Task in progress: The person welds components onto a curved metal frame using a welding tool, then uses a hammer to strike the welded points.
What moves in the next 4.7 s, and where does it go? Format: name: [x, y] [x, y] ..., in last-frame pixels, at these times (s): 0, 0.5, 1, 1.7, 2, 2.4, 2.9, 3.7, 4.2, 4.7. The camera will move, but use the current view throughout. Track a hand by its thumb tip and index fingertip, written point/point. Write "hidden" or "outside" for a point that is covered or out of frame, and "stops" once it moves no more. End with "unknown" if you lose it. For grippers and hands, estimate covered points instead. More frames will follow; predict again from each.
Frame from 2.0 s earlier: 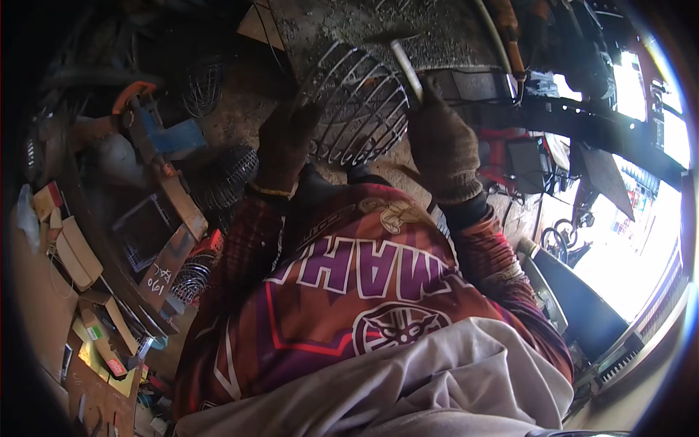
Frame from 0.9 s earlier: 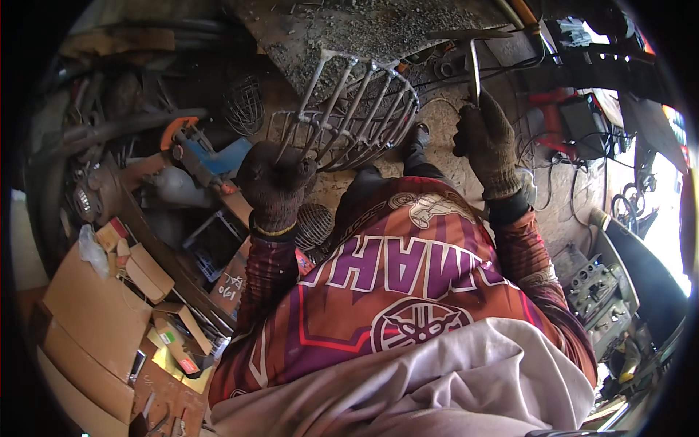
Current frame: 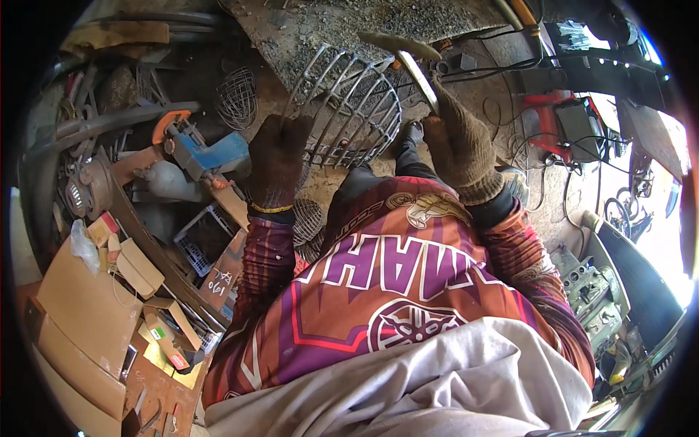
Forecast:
curved metal wire cage frame: [344, 107] [346, 107] [348, 106] [348, 104] [338, 112] [335, 120] [332, 104] [344, 104] stops
T-shaped chipping hammer: [415, 72] [415, 70] [413, 72] [417, 69] [459, 70] [452, 76] [427, 73] [409, 62] [406, 67] [412, 58]
left hand: [306, 122]/[294, 132] [307, 121]/[295, 133] [306, 121]/[295, 134] [312, 124]/[297, 136] [254, 147]/[266, 150] [245, 147]/[249, 159] [287, 123]/[281, 138] [303, 118]/[291, 131] [303, 121]/[296, 132] [309, 120]/[296, 127]
right hand: [430, 122]/[429, 86] [425, 117]/[427, 83] [418, 122]/[421, 87] [426, 121]/[426, 96] [452, 116]/[450, 107] [449, 118]/[447, 107] [437, 123]/[437, 108] [420, 113]/[415, 93] [417, 119]/[415, 97] [421, 112]/[420, 87]

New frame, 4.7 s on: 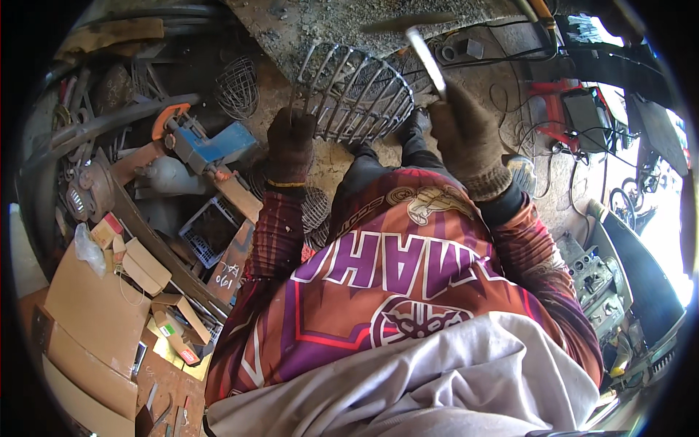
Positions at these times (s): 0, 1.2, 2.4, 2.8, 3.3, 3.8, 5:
curved metal wire cage frame: [352, 94] [348, 95] [316, 100] [332, 89] [346, 89] [345, 90] [323, 86]
T-shaped chipping hammer: [424, 52] [415, 51] [453, 24] [429, 62] [412, 56] [400, 59] [459, 64]
left hand: [313, 115]/[300, 122] [307, 120]/[299, 129] [246, 124]/[247, 126] [278, 99]/[279, 111] [287, 98]/[291, 101] [292, 100]/[289, 97] [241, 125]/[250, 129]
right hand: [433, 111]/[431, 83] [435, 118]/[440, 76] [459, 63]/[454, 49] [450, 116]/[454, 84] [439, 112]/[445, 70] [435, 116]/[440, 72] [457, 122]/[459, 100]

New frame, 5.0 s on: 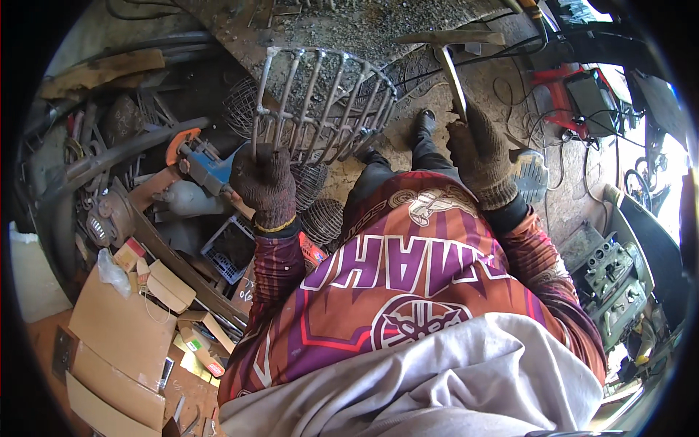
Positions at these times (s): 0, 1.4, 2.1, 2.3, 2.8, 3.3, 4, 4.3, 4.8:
curved metal wire cage frame: [320, 106] [344, 100] [343, 98] [333, 98] [304, 117] [311, 111] [282, 115] [292, 106] [338, 104]
T-shaped chipping hammer: [450, 69] [417, 62] [422, 57] [448, 51] [458, 25] [436, 20] [464, 53] stops
left hand: [247, 151]/[256, 155] [294, 113]/[289, 123] [294, 119]/[290, 129] [291, 128]/[283, 137] [247, 146]/[236, 145] [259, 129]/[246, 130] [217, 147]/[216, 128] [219, 135]/[232, 123] [249, 148]/[245, 130]
right hand: [454, 128]/[454, 105] [442, 126]/[445, 85] [444, 122]/[448, 84] [458, 112]/[461, 85] [464, 77]/[459, 60] [453, 66]/[452, 48] [575, 52]/[584, 44] [597, 25]/[605, 40] [595, 13]/[597, 24]

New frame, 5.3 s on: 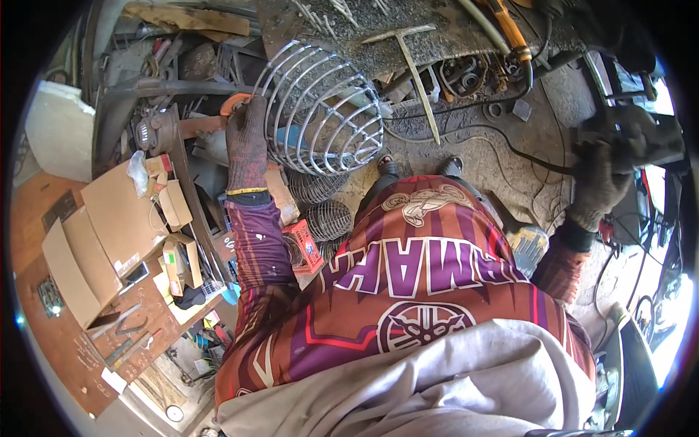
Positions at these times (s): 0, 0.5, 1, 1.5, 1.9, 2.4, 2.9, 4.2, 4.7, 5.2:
welding electrode holder: [625, 137] [480, 167] [406, 160] [396, 149] [402, 147] [402, 146] [401, 145] [394, 144] [408, 139] [400, 144]
left hand: [257, 103]/[259, 102] [279, 88]/[284, 95] [277, 89]/[279, 93] [278, 91]/[281, 93] [278, 91]/[279, 90] [280, 91]/[282, 91] [280, 89]/[283, 92] [278, 91]/[280, 89] [280, 96]/[282, 90] [279, 90]/[283, 90]
right hand: [597, 141]/[608, 136] [458, 195]/[482, 162] [401, 184]/[418, 158] [394, 175]/[412, 149] [398, 173]/[416, 152] [397, 174]/[413, 151] [399, 173]/[415, 150] [391, 164]/[403, 141] [406, 166]/[417, 144] [397, 171]/[415, 147]

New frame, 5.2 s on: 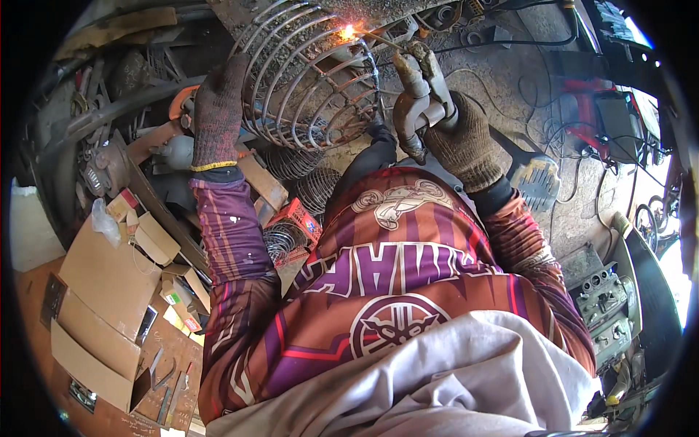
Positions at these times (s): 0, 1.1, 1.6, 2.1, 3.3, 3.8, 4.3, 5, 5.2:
curved metal wire cage frame: [309, 76] [313, 74] [311, 75] [305, 85] [291, 54] [238, 86] [259, 91] [259, 151] [268, 163]
welding electrode holder: [422, 96] [436, 92] [424, 97] [428, 98] [591, 96] hidden hidden hidden hidden
left hand: [238, 61]/[241, 62] [232, 84]/[232, 62] [243, 58]/[242, 59] [240, 66]/[239, 62] [179, 89]/[197, 85] [174, 112]/[174, 99] [195, 137]/[197, 142] [225, 190]/[223, 183] [250, 191]/[251, 191]
right hand: [419, 129]/[434, 97] [422, 121]/[436, 94] [422, 131]/[437, 96] [411, 121]/[411, 94] [571, 98]/[578, 93] unknown

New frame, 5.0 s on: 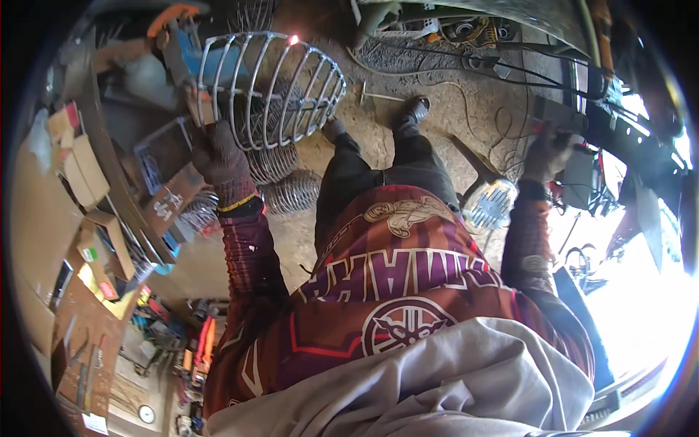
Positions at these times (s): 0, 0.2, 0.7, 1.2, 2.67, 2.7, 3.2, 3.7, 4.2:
curved metal wire cage frame: [271, 88] [268, 107] [313, 110] [318, 118] [240, 83] [252, 75] [400, 9] [413, 13] [421, 25]
T-shaped chipping hammer: [379, 96] [379, 96] [379, 96] [378, 89] [509, 129] [510, 127] [541, 74] [508, 47] [506, 56]
left hand: [211, 123]/[208, 114] [234, 135]/[233, 135] [305, 133]/[304, 137] [317, 135]/[312, 140] [186, 119]/[193, 127] [190, 109]/[195, 118] outside outside/[334, 3] [366, 12]/[350, 28]
right hand: [553, 121]/[557, 130] [461, 142]/[463, 128] [406, 112]/[402, 108] [385, 98]/[388, 86] [499, 145]/[486, 147] [500, 143]/[488, 145] [536, 110]/[527, 103] [511, 92]/[506, 86] [512, 96]/[516, 81]

